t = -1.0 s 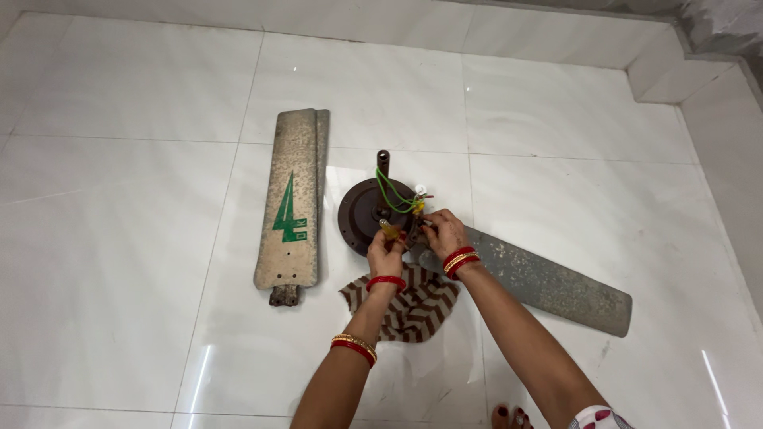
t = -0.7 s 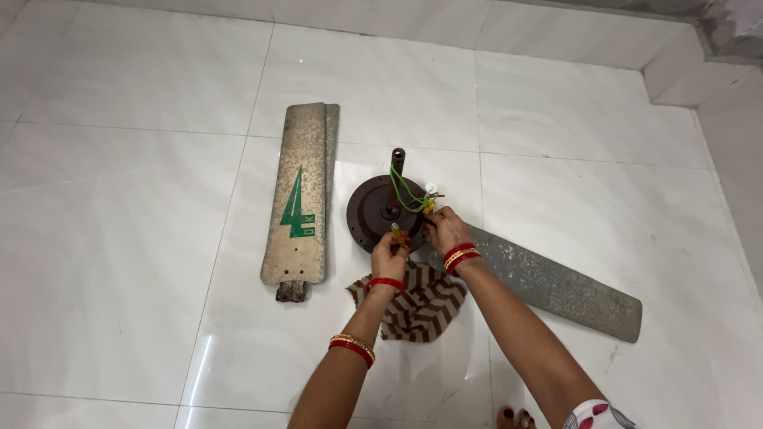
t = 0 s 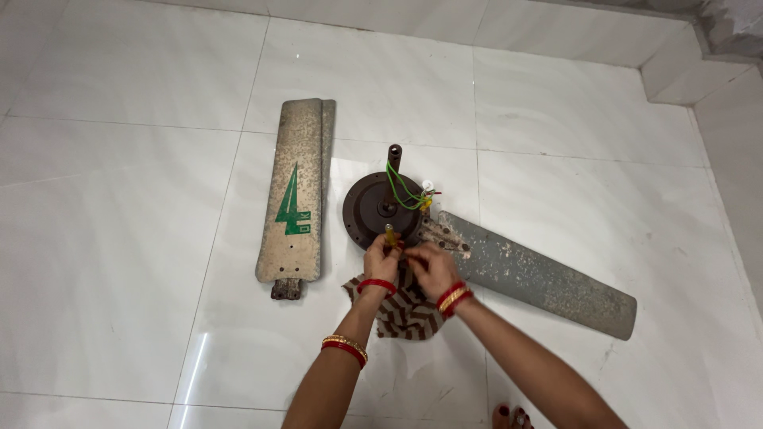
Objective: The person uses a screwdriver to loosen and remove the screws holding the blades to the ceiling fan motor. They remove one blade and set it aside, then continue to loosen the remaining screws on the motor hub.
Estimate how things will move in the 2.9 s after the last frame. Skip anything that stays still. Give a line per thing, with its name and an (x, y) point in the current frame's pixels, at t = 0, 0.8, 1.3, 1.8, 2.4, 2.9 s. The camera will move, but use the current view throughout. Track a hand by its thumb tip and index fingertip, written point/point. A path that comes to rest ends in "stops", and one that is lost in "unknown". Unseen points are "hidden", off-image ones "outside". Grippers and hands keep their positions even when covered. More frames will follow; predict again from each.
yellow screwdriver: (392, 240) (386, 266) (391, 265) stops
worn grey fan blade: (534, 275) (534, 275) (534, 275) (534, 275) (542, 311) (513, 314)
brown zigzag cloth: (405, 304) (405, 304) (405, 304) (405, 304) (417, 290) (402, 279)
left hand: (396, 246)/(397, 234) (391, 268)/(387, 260) (368, 276)/(367, 262) (408, 312)/(406, 296) (405, 301)/(418, 291) (398, 305)/(415, 296)
right hand: (411, 261)/(407, 253) (404, 286)/(401, 272) (415, 273)/(408, 258) (474, 276)/(460, 259) (484, 306)/(467, 296) (432, 283)/(424, 278)

